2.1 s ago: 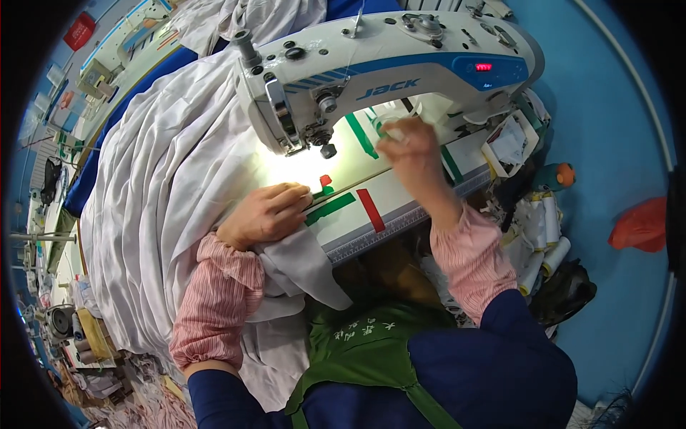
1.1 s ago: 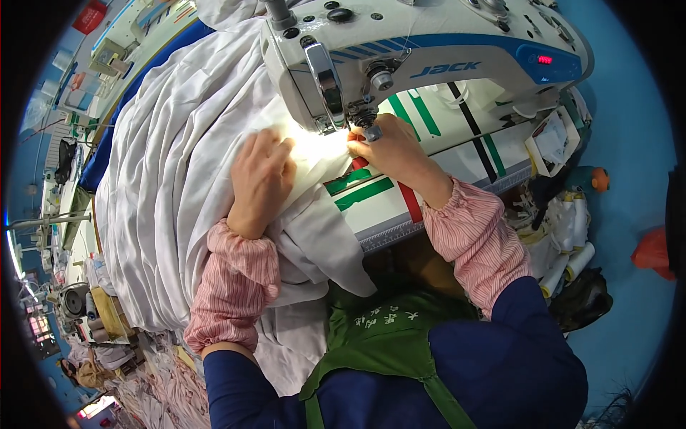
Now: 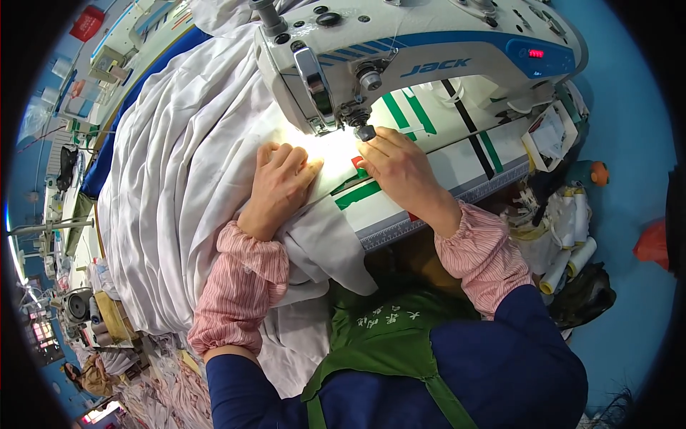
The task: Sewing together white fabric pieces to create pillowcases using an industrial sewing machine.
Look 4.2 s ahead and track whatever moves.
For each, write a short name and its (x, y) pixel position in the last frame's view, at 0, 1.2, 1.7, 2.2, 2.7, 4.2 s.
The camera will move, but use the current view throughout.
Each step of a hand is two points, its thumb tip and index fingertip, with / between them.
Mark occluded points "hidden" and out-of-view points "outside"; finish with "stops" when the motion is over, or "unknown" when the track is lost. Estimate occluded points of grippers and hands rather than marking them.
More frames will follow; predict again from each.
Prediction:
large white fabric piece: (204, 188) (208, 186) (206, 190) (205, 186) (204, 187) (190, 199)
left hand: (312, 174)/(321, 163) (313, 171)/(324, 158) (310, 165)/(322, 151) (307, 159)/(317, 146) (314, 169)/(324, 157) (299, 157)/(311, 145)
right hand: (365, 164)/(363, 146) (351, 163)/(357, 145) (344, 165)/(342, 147) (357, 129)/(358, 126) (355, 145)/(347, 142) (276, 330)/(275, 318)

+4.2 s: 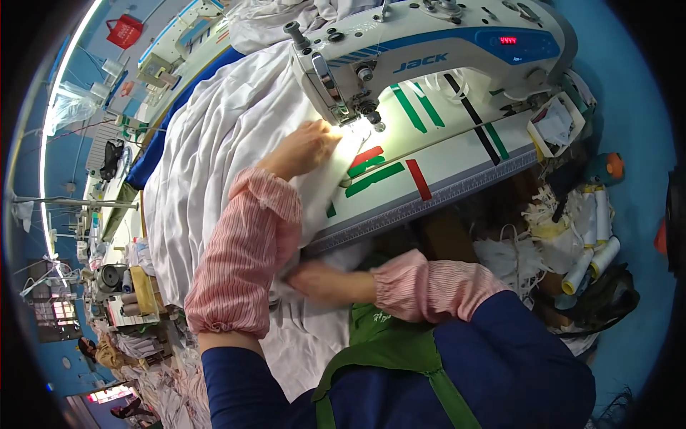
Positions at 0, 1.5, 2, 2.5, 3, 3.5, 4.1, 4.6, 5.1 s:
large white fabric piece: (236, 177) (258, 185) (254, 214) (211, 234) (271, 250) (305, 295) (316, 329) (317, 269) (286, 206)
left hand: (330, 150)/(341, 141) (350, 175)/(349, 147) (238, 206)/(221, 192) (278, 199)/(268, 179) (222, 229)/(208, 228) (373, 331)/(385, 315) (283, 418)/(276, 412) (393, 383)/(397, 377) (358, 194)/(355, 167)
right hand: (298, 301)/(299, 290) (381, 204)/(380, 191) (356, 149)/(341, 152) (296, 281)/(291, 266) (412, 380)/(395, 364) (418, 394)/(413, 388) (408, 341)/(406, 330) (433, 341)/(431, 337) (434, 316)/(429, 313)

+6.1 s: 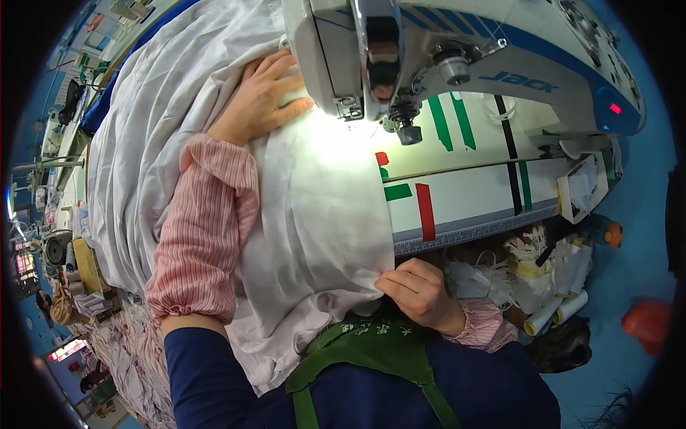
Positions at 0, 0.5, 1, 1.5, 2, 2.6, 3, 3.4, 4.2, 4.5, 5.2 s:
large white fabric piece: (257, 177) (260, 156) (257, 152) (247, 186) (204, 229) (258, 379) (267, 402) (247, 311) (266, 354) (267, 337) (249, 203)
left hand: (306, 107)/(308, 84) (293, 52)/(295, 33) (275, 22)/(278, 15) (286, 46)/(279, 21) (193, 209)/(183, 184) (346, 416)/(371, 410) outside (373, 427)/(364, 420) (375, 427)/(370, 422) (339, 379)/(347, 376) (222, 192)/(195, 161)
right hand: (391, 288)/(382, 282) (389, 235)/(373, 224) (371, 165)/(363, 154) (349, 150)/(352, 137) (282, 400)/(268, 386) outside/(364, 426) (362, 351)/(352, 337) (333, 333)/(332, 328) (392, 378)/(387, 382) (406, 378)/(403, 384) (388, 334)/(385, 332)

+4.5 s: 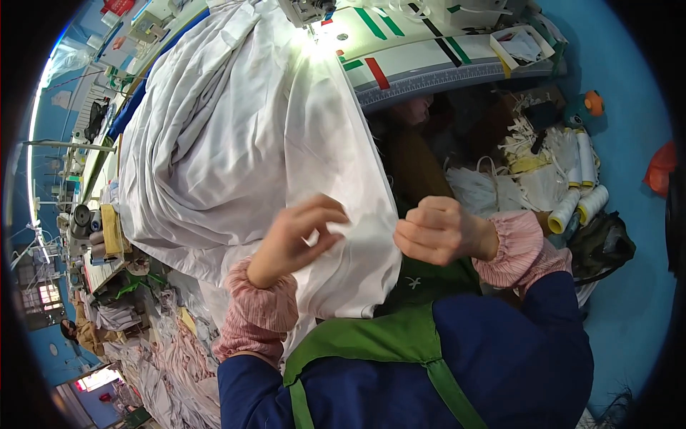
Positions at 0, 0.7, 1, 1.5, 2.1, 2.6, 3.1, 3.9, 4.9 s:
large white fabric piece: (257, 161) (256, 112) (253, 111) (257, 96) (254, 93) (257, 119) (244, 144) (248, 164) (244, 181)
left hand: (334, 237)/(340, 225) (237, 124)/(217, 107) (223, 97)/(208, 85) (221, 67)/(209, 57) (224, 36)/(209, 35) (224, 32)/(212, 21) (337, 198)/(328, 192) (363, 237)/(365, 234) (335, 259)/(335, 257)
right hand: (411, 233)/(407, 235) (386, 205)/(381, 199) (375, 178)/(369, 172) (363, 123)/(357, 115) (340, 70)/(337, 66) (385, 118)/(377, 107) (373, 196)/(370, 183) (370, 191)/(369, 198) (355, 280)/(347, 271)

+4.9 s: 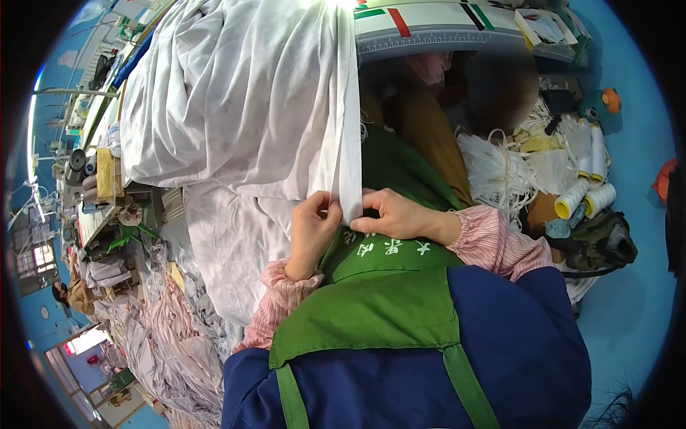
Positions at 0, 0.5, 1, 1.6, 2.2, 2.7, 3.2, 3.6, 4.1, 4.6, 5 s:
large white fabric piece: (247, 113) (257, 105) (264, 83) (262, 72) (254, 39) (254, 24) (256, 22) (252, 27) (255, 16) (243, 29) (236, 38)
left hand: (333, 205)/(334, 203) (246, 181)/(247, 180) (363, 218)/(373, 214) (381, 217)/(381, 210) (338, 47)/(345, 27) (320, 13)/(323, 2) (329, 62)/(329, 59) (347, 54)/(352, 31) (329, 23)/(337, 8) (305, 1)/outside (210, 102)/(194, 93)
right hand: (353, 227)/(345, 218) (369, 235)/(360, 230) (381, 235)/(377, 230) (397, 166)/(394, 156) (405, 154)/(397, 144) (388, 105)/(380, 91) (381, 96)/(376, 89) (387, 94)/(382, 82) (374, 47)/(364, 38) (365, 16)/(360, 9) (352, 49)/(344, 32)

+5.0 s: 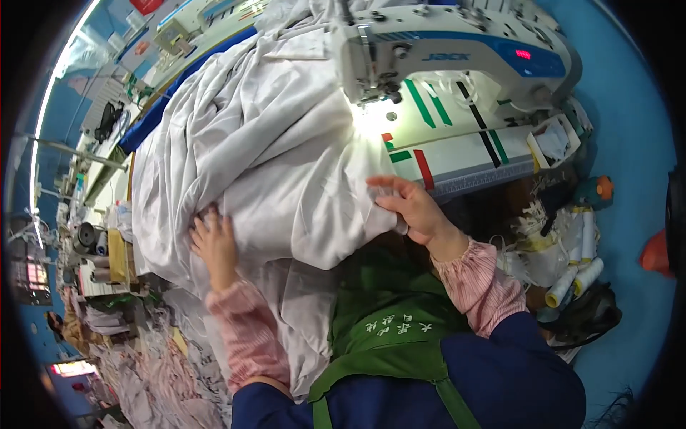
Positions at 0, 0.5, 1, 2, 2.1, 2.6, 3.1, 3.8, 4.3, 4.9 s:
large white fabric piece: (257, 161) (257, 142) (210, 174) (146, 218) (152, 225) (232, 280) (281, 225) (300, 264) (315, 267) (318, 258)
left hand: (230, 217)/(212, 203) (221, 131)/(220, 125) (284, 220)/(236, 202) (209, 233)/(173, 220) (225, 222)/(198, 207) (196, 423)/(178, 411) (260, 171)/(251, 153) (369, 351)/(381, 345) (396, 365)/(405, 359) (394, 370)/(398, 365)
right hand: (379, 200)/(370, 176) (346, 210)/(336, 185) (249, 260)/(234, 228) (94, 316)/(71, 204) (116, 374)/(76, 258) (277, 383)/(259, 373) (390, 357)/(380, 350) (406, 369)/(393, 369) (408, 373)/(398, 376) (430, 353)/(425, 355)

